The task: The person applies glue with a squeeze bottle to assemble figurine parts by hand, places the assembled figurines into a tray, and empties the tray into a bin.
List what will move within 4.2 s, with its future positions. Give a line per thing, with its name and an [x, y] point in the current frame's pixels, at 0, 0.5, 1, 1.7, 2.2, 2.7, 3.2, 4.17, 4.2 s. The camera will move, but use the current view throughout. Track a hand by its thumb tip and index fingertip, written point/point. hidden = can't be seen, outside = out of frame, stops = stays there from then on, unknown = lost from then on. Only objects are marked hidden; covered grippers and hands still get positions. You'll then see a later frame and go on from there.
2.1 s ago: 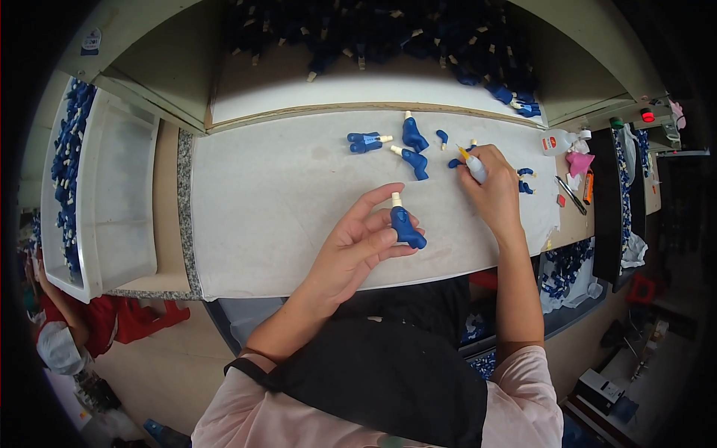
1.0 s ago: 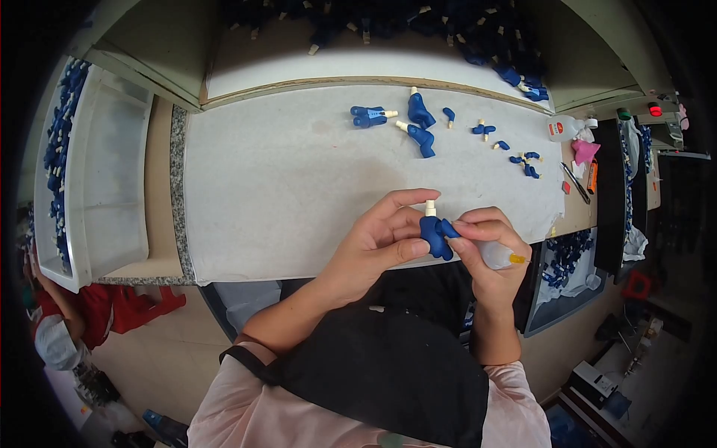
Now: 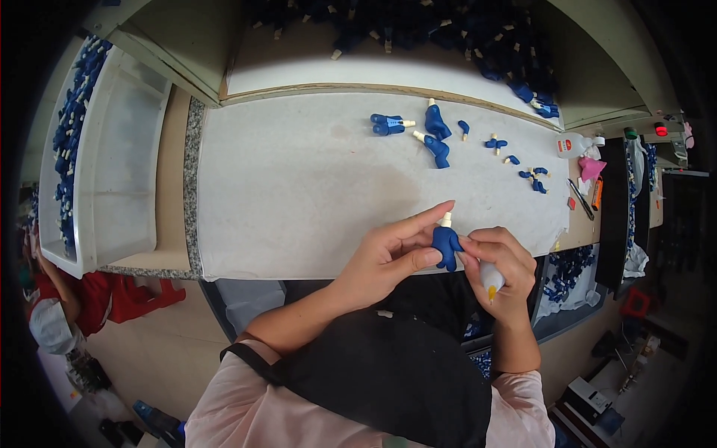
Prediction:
blue figurine body with cream neck: [445, 242] [438, 244] [428, 246] [420, 247] [420, 254] [418, 244] [431, 228] [434, 222] [434, 221]
glue squeeze bottle with yellow nozzle: [491, 279] [472, 300] [453, 305] [445, 307] [447, 312] [447, 290] [461, 264] stops
small blue figurine arm: [456, 243] [439, 248] [421, 254] [411, 252] [412, 259] hidden hidden hidden hidden
left hand: [438, 258]/[448, 205] [437, 262]/[448, 210] [411, 235]/[432, 210] [401, 233]/[425, 211] [403, 241]/[426, 214] [402, 231]/[420, 211] [413, 212]/[433, 191] [416, 204]/[436, 189] [417, 203]/[437, 188]
right hand: [461, 250]/[468, 240] [455, 259]/[460, 254] [427, 277]/[443, 262] [421, 273]/[434, 261] [421, 278]/[434, 268] [422, 263]/[431, 257] [433, 243]/[445, 238] stops

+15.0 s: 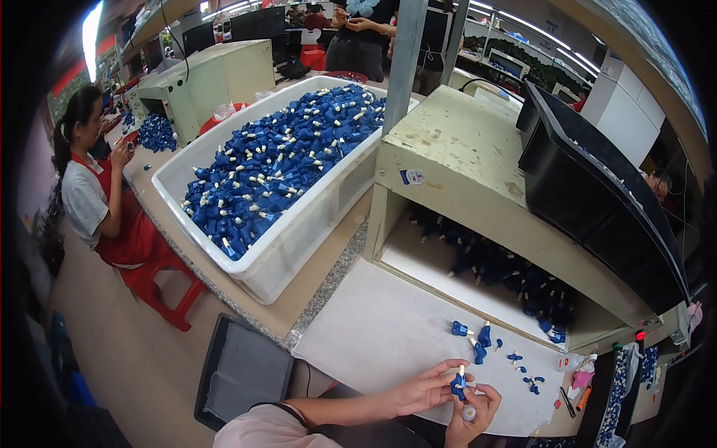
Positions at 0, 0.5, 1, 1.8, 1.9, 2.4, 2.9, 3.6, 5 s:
blue figurine body with cream neck: [459, 383] [460, 382] [449, 392] [453, 400] [453, 399] [453, 400] [452, 399] [451, 395] [444, 389]
glue squeeze bottle with yellow nozzle: [468, 412] [469, 413] [474, 423] [477, 434] [476, 432] [473, 430] [471, 430] [472, 429] [551, 401]
left hand: [452, 371]/[467, 364] [448, 373]/[462, 362] [445, 382]/[458, 371] [453, 389]/[466, 383] [452, 389]/[466, 383] [452, 389]/[465, 382] [452, 389]/[465, 382] [452, 389]/[462, 380] [440, 375]/[455, 367]
right hand: [456, 397]/[464, 394] [455, 396]/[465, 391] [459, 426]/[487, 409] [451, 438]/[488, 430] [454, 436]/[486, 429] [450, 433]/[482, 427] [449, 434]/[482, 427] [452, 432]/[482, 425] [543, 396]/[550, 388]

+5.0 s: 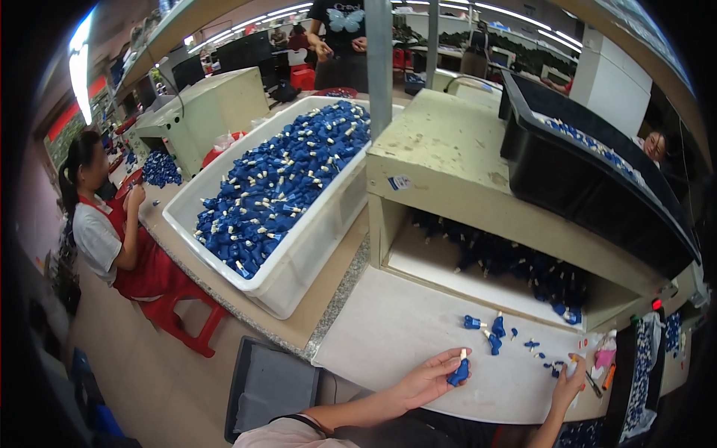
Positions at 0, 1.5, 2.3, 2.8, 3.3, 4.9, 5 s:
blue figurine body with cream neck: [460, 371] [466, 370] [465, 372] [464, 374] [464, 371] [454, 353] [454, 353]
glue squeeze bottle with yellow nozzle: [576, 367] [499, 387] [491, 392] [478, 398] [480, 394] [467, 365] [467, 365]
small blue figurine arm: [556, 372] [483, 377] [481, 380] [474, 378] [473, 378] [463, 350] [463, 350]
left hand: [454, 358]/[468, 347] [462, 367]/[468, 355] [465, 373]/[470, 360] [464, 378]/[469, 365] [457, 376]/[458, 364] [451, 355]/[453, 344] [452, 355]/[452, 344]
right hand: [566, 364]/[572, 354] [480, 377]/[485, 366] [480, 382]/[483, 369] [481, 386]/[480, 369] [471, 379]/[475, 366] [469, 363]/[460, 349] [469, 363]/[460, 348]

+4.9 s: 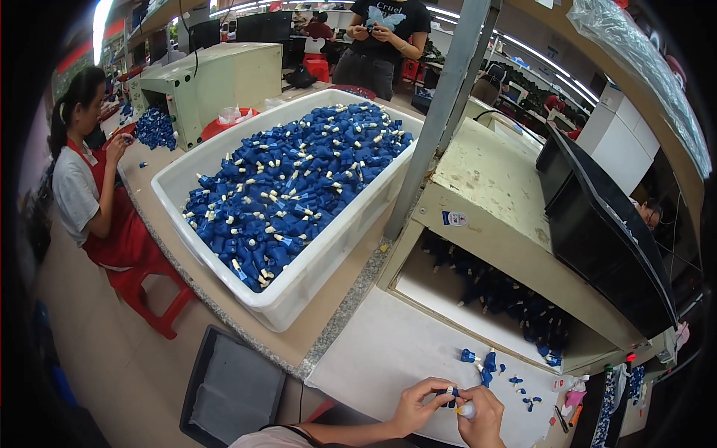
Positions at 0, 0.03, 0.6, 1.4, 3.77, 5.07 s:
right hand: [468, 408]/[464, 395] [468, 407]/[464, 394] [466, 401]/[462, 392] [466, 404]/[461, 391] [465, 404]/[462, 394] [449, 405]/[467, 390]

